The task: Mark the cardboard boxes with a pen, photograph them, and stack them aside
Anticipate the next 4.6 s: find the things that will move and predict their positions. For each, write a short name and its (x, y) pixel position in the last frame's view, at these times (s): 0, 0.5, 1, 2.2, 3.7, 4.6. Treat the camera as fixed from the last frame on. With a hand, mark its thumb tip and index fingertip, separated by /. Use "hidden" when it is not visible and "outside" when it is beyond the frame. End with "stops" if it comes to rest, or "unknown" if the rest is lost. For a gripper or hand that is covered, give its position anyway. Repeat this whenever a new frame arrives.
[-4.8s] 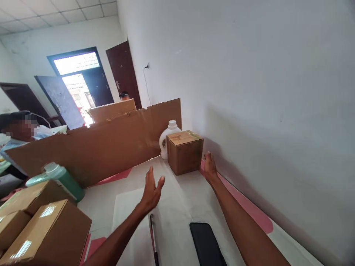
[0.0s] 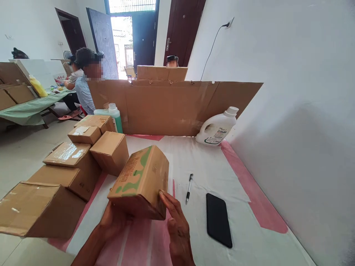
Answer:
cardboard box with green print: (141, 183) (136, 172) (154, 164) (160, 194) (160, 195) (163, 197)
black and clear pen: (189, 188) (189, 188) (189, 188) (189, 188) (201, 183) (190, 192)
left hand: (118, 191)/(132, 195) (105, 186)/(134, 194) (129, 176)/(132, 162) (152, 174)/(148, 155) (156, 179)/(151, 157) (153, 177)/(149, 157)
right hand: (171, 216)/(161, 193) (150, 175)/(156, 158) (166, 163)/(179, 152) (197, 195)/(184, 184) (169, 172)/(171, 174) (190, 202)/(191, 207)

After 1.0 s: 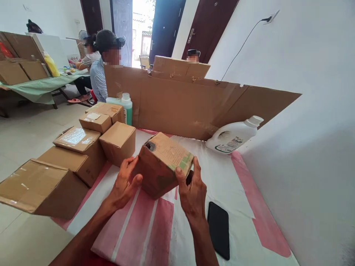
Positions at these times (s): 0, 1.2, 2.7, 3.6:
cardboard box with green print: (165, 165) (168, 197) (171, 201) (173, 202)
black and clear pen: (195, 192) (195, 192) (226, 200) (194, 197)
left hand: (139, 174)/(141, 158) (164, 176)/(160, 154) (168, 182)/(165, 158) (165, 180)/(161, 157)
right hand: (180, 166)/(193, 156) (207, 205)/(192, 189) (187, 179)/(187, 181) (192, 207)/(192, 212)

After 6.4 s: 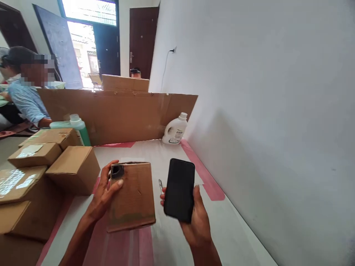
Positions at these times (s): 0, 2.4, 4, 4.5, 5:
cardboard box with green print: (132, 196) (134, 190) (187, 138) (182, 140) (182, 140)
small plain cardboard box: (75, 170) (75, 170) (75, 170) (75, 170) (100, 176)
black smartphone: (179, 190) (187, 200) stops
left hand: (121, 178)/(118, 163) (114, 210)/(111, 193) (188, 140)/(173, 133) (100, 198)/(81, 191) (97, 197)/(82, 191)
right hand: (192, 183)/(167, 185) (161, 202)/(160, 183) unknown

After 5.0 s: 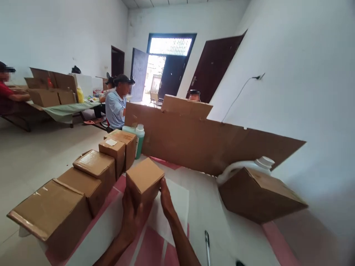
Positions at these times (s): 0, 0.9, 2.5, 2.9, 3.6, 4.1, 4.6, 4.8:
small plain cardboard box: (145, 185) (170, 205) (176, 226) (183, 255) (184, 233) (187, 240) (188, 244) (188, 244)
black and clear pen: (207, 248) (207, 248) (207, 248) (207, 248) (208, 248) (232, 244) (243, 251) (244, 251)
left hand: (139, 205)/(127, 190) (156, 228)/(156, 207) (168, 217)/(164, 200) (177, 240)/(172, 204) (185, 214)/(177, 195) (187, 225)/(181, 199) (187, 230)/(182, 201) (188, 229)/(181, 201)
right hand: (164, 179)/(155, 173) (185, 213)/(171, 212) (213, 227)/(191, 211) (201, 233)/(195, 216) (207, 252)/outside (225, 234)/(220, 236) (228, 235)/(224, 240) (228, 234)/(223, 238)

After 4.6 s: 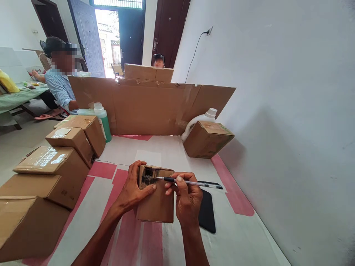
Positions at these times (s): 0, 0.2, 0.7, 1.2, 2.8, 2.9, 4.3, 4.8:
small plain cardboard box: (156, 194) (156, 195) (155, 196) (160, 198) (173, 187) (174, 188) (171, 197) (154, 175)
black and clear pen: (189, 183) (190, 182) (190, 170) (178, 193) stops
black smartphone: (207, 211) (207, 211) (207, 211) (207, 211) (153, 206) (154, 206) (198, 213) (193, 205)
left hand: (152, 185)/(146, 165) (152, 184)/(146, 165) (151, 184)/(144, 164) (150, 181)/(142, 164) (145, 191)/(140, 164) (145, 192)/(140, 164) (151, 176)/(143, 161) unknown
right hand: (178, 176)/(177, 180) (178, 175)/(176, 179) (184, 168)/(185, 174) (180, 192)/(183, 196) (168, 194)/(135, 205) (168, 194)/(136, 202) (206, 204)/(202, 217) (155, 200)/(159, 180)

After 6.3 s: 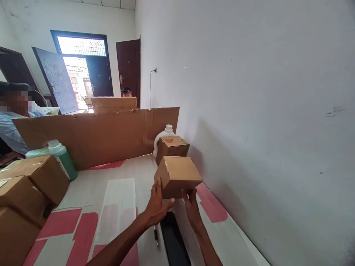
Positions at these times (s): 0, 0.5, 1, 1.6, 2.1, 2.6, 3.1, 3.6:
small plain cardboard box: (177, 177) (181, 166) (167, 173) stops
cardboard box with clear tape: outside outside outside outside (56, 257) (91, 214) (103, 191) (101, 201)
left hand: (173, 199)/(158, 178) (185, 183)/(168, 169) (108, 247)/(101, 220) unknown
right hand: (183, 188)/(186, 182) (189, 173)/(190, 170) (142, 206)/(148, 201) outside outside/(102, 234) (123, 212)/(116, 218) (134, 204)/(127, 204) (141, 200)/(136, 206)

